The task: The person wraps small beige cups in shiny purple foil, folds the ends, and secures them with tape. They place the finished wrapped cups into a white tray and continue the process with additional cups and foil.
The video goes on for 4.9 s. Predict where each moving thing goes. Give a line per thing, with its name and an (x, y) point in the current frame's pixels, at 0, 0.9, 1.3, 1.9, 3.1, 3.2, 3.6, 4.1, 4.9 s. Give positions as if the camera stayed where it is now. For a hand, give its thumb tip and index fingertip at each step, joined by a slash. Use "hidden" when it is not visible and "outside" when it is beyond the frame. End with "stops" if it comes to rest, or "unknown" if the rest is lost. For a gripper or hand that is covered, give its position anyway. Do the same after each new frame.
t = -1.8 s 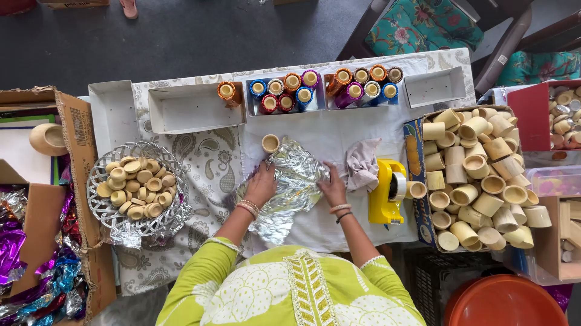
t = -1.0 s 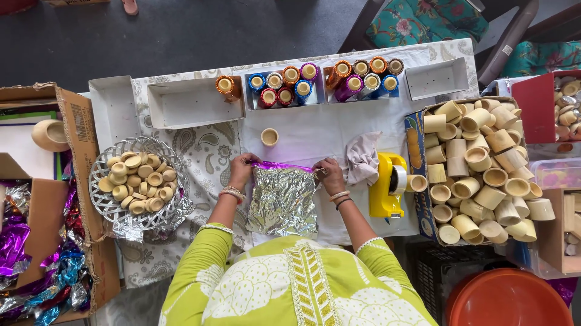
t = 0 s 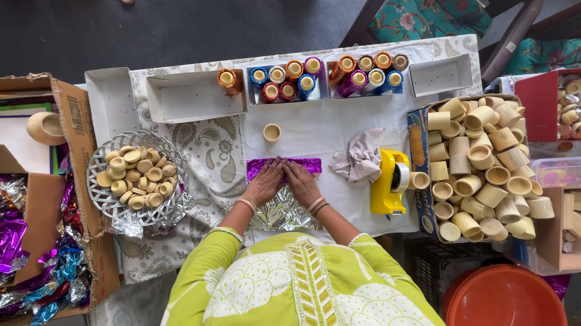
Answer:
purple and silver foil sheet: (284, 194) (282, 181) (285, 168) (288, 174) (280, 156) (279, 154) (279, 153) (277, 151) (274, 151)
left hand: (282, 184)/(286, 164) (258, 157)/(255, 147) (258, 156)/(268, 147) (265, 161)/(261, 134) (255, 129)/(254, 124) (254, 128)/(252, 121) (268, 124)/(269, 122) (265, 128)/(267, 126) (256, 143)/(257, 140)
right hand: (290, 179)/(284, 163) (307, 152)/(307, 144) (305, 132)/(303, 116) (277, 140)/(282, 119) (282, 146)/(279, 133) (284, 146)/(278, 133) (284, 144)/(279, 133) (284, 143)/(286, 120) (288, 145)/(286, 141)

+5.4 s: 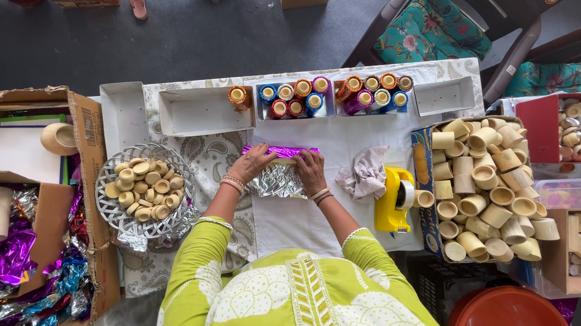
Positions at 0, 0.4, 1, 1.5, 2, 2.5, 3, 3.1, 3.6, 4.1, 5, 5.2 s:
left hand: (266, 159)/(273, 152) (261, 160)/(267, 154) (265, 162)/(265, 153) (273, 166)/(281, 156) (269, 167)/(280, 157) (267, 169)/(277, 160) (254, 166)/(261, 154) (267, 170)/(277, 158) (262, 169)/(272, 160) (264, 163)/(275, 154) stops
right hand: (295, 165)/(293, 155) (295, 168)/(292, 161) (294, 170)/(283, 156) (317, 162)/(318, 147) (329, 153)/(327, 148) (296, 172)/(286, 159) (295, 172)/(286, 158) (294, 171)/(285, 159) (294, 177)/(284, 159) (294, 174)/(283, 157) (307, 186)/(307, 182) (312, 195)/(314, 192)

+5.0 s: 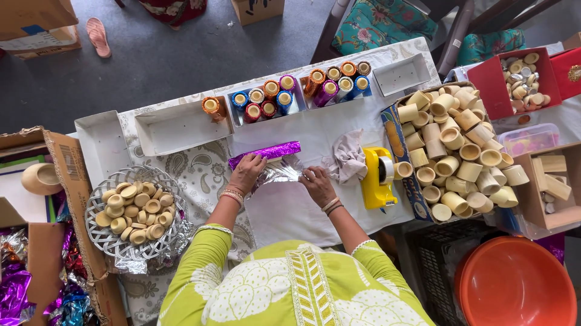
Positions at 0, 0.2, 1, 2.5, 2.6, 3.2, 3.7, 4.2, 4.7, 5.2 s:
right hand: (301, 182)/(300, 179) (308, 190)/(309, 187) (392, 192)/(395, 193) (393, 209)/(397, 209) (393, 208)/(395, 207) (382, 209)/(384, 210) (290, 168)/(291, 167) (273, 157)/(276, 156) (273, 158)/(276, 155) (282, 199)/(284, 180)

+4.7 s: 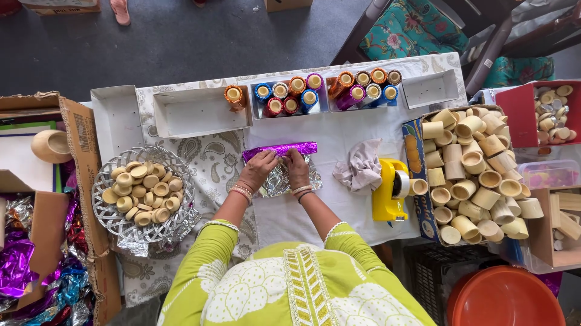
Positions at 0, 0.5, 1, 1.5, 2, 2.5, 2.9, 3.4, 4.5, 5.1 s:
purple and silver foil sheet: (281, 164) (282, 165) (282, 154) (281, 152) (280, 156) (282, 158) (280, 157) (274, 157) (282, 155) (281, 153)
left hand: (270, 165)/(276, 157) (271, 164)/(276, 155) (282, 175)/(278, 157) (264, 155)/(271, 145) (262, 150)/(264, 144) (263, 151)/(264, 146) (266, 148)/(263, 144) (254, 155)/(248, 156) (281, 164)/(282, 157) (280, 164)/(280, 157)
right hand: (285, 156)/(288, 152) (289, 198)/(293, 179) (295, 156)/(295, 148) (294, 140)/(296, 138) (292, 144)/(296, 143) (288, 162)/(299, 140) (288, 163)/(296, 141) (289, 162)/(296, 143) (310, 156)/(311, 151) (311, 141)/(315, 142)

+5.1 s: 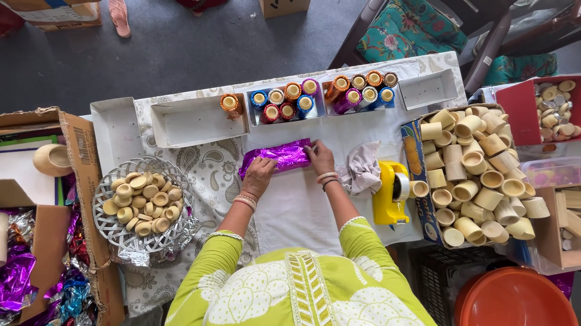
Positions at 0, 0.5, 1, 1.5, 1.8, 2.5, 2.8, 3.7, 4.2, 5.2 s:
left hand: (277, 169)/(277, 162) (277, 171)/(276, 157) (276, 177)/(271, 161) (274, 181)/(273, 162) stops
right hand: (307, 145)/(312, 146) (281, 171)/(278, 155) (285, 177)/(281, 158) (288, 175)/(283, 159) (291, 174)/(286, 157) (358, 180)/(362, 174) (414, 210)/(420, 209) (409, 212)/(407, 214) (406, 215)/(410, 213) (394, 223)/(394, 223)

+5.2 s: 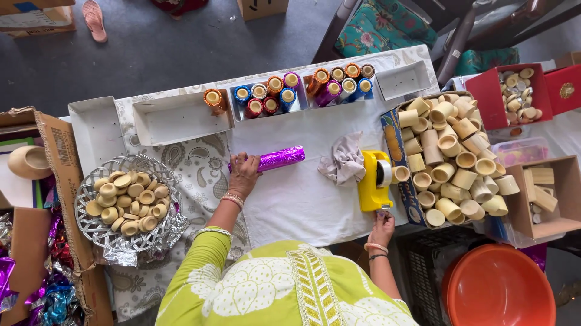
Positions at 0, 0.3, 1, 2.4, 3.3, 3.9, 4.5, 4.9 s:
left hand: (261, 174)/(259, 157) (261, 173)/(260, 156) (262, 172)/(261, 158) (260, 170)/(261, 158) (263, 171)/(261, 155) (277, 174)/(262, 155) (269, 166)/(269, 150) (273, 162)/(268, 157)
right hand: (382, 212)/(383, 211) (383, 213)/(383, 213) (366, 217)/(369, 219) (269, 156)/(271, 147) (300, 138)/(302, 133) (274, 158)/(280, 149) (274, 172)/(270, 147) (276, 162)/(276, 149)

